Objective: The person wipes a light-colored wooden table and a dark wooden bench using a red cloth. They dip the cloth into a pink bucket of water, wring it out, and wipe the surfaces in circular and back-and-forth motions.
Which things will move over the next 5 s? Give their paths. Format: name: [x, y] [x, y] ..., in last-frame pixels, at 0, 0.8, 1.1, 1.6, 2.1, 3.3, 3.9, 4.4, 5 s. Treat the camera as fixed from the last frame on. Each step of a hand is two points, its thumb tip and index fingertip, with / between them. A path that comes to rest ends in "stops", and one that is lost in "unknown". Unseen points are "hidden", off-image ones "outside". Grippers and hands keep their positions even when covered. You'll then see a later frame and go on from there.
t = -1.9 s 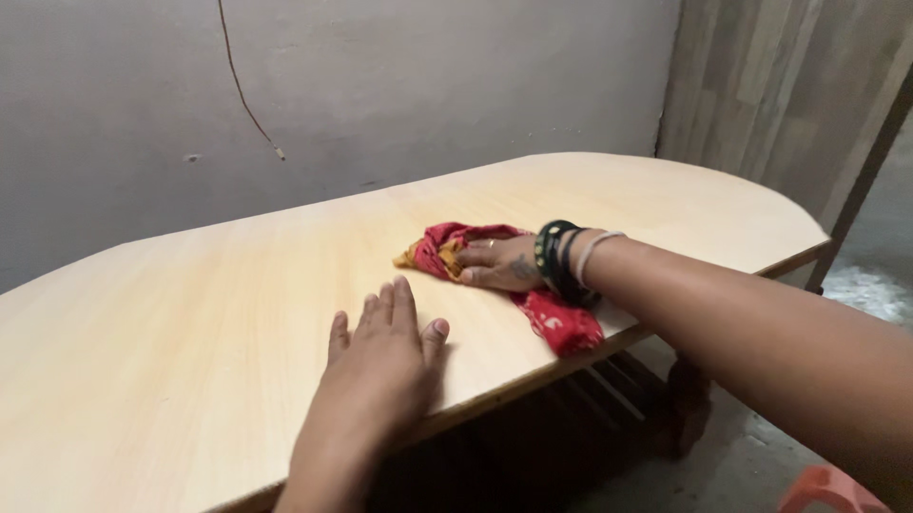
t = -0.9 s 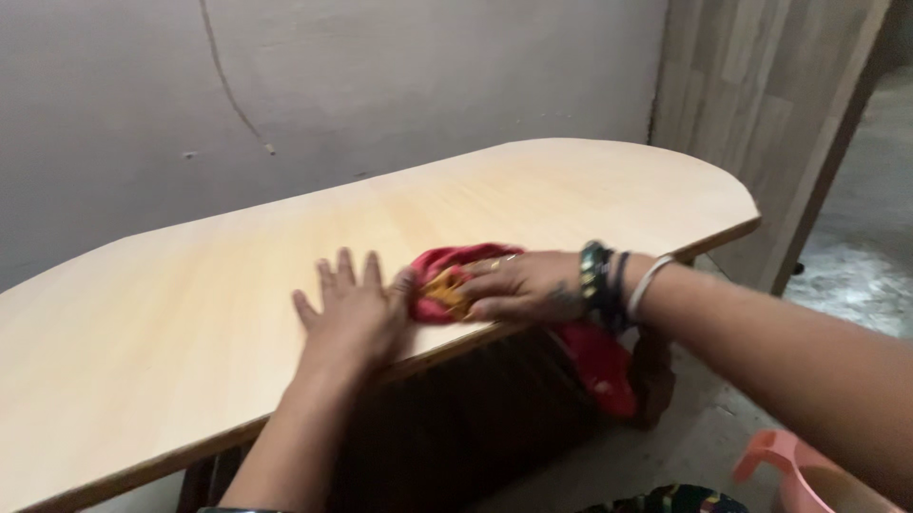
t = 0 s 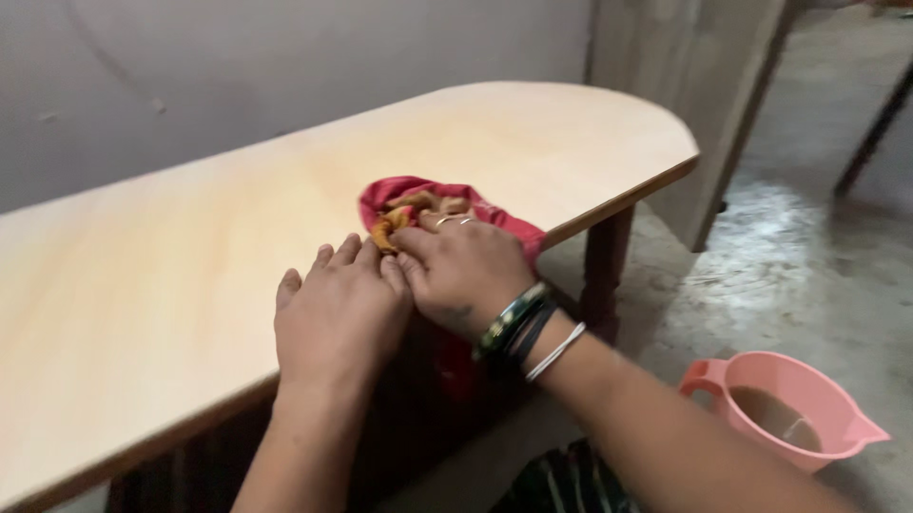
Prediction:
red and yellow cloth: [435, 221] outside outside outside [256, 438] [276, 438] [337, 408] [194, 436] [325, 429]
left hand: [383, 260]/[365, 240] outside outside [195, 512]/[189, 498] outside/[126, 506] [178, 504]/[169, 494] [208, 492]/[201, 482] outside outside
right hand: [402, 255]/[403, 237] outside outside outside [228, 500]/[223, 486] [253, 488]/[254, 473] [348, 415]/[345, 379] [217, 455]/[210, 449] [346, 442]/[322, 409]

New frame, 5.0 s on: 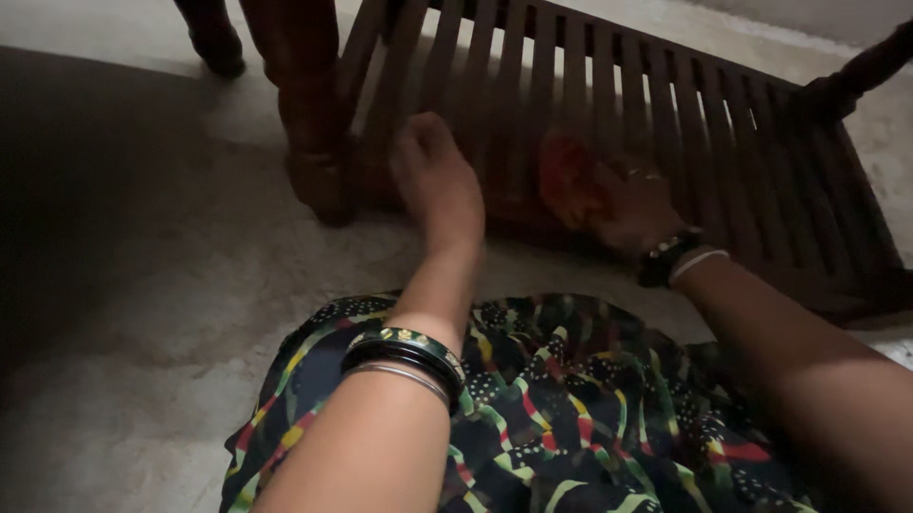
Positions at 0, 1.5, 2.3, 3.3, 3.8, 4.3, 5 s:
red and yellow cloth: [575, 182] [615, 198] [718, 242] [730, 255] [810, 272] [755, 256] [725, 243]
left hand: [435, 121]/[429, 116] [685, 244]/[694, 198] [675, 295]/[697, 239] [652, 319]/[698, 259] [659, 328]/[708, 262] [658, 326]/[709, 259] [663, 319]/[703, 253]
right hand: [584, 211]/[588, 162] [610, 250]/[606, 222] [707, 252]/[708, 221] [727, 275]/[720, 248] [785, 275]/[781, 253] [747, 275]/[770, 231] [706, 272]/[702, 244]

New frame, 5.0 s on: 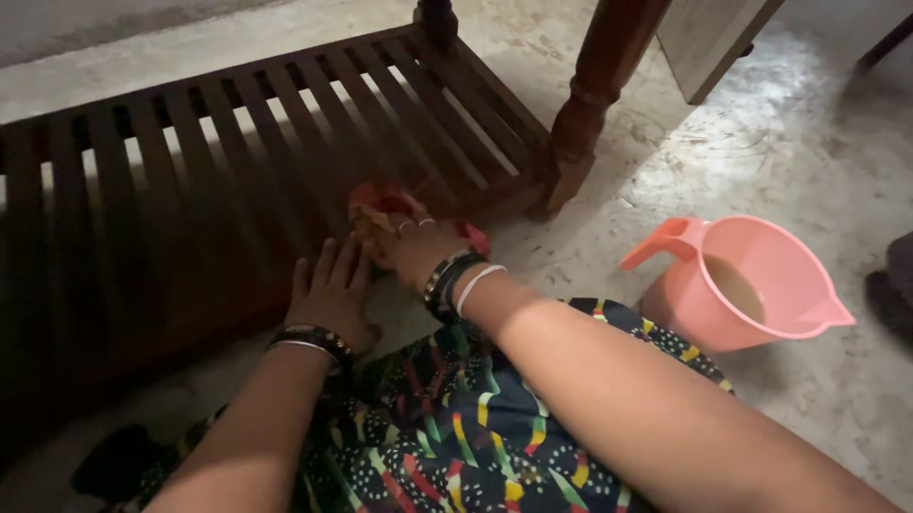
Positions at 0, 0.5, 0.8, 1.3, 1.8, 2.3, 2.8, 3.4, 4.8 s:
red and yellow cloth: [395, 217] [482, 155] [382, 211] [455, 178] [432, 184] [431, 173] [369, 215] [250, 299] outside
left hand: [375, 333]/[366, 249] [374, 334]/[359, 239] [371, 329]/[357, 245] [339, 325]/[325, 246] [347, 337]/[339, 253] [373, 312]/[352, 231] [237, 376]/[193, 298] [232, 416]/[169, 326] outside
right hand: [398, 254]/[383, 229] [472, 176]/[473, 151] [389, 247]/[358, 208] [456, 203]/[439, 167] [437, 224]/[410, 186] [406, 204]/[389, 173] [366, 236]/[329, 211] [260, 321]/[200, 299] outside

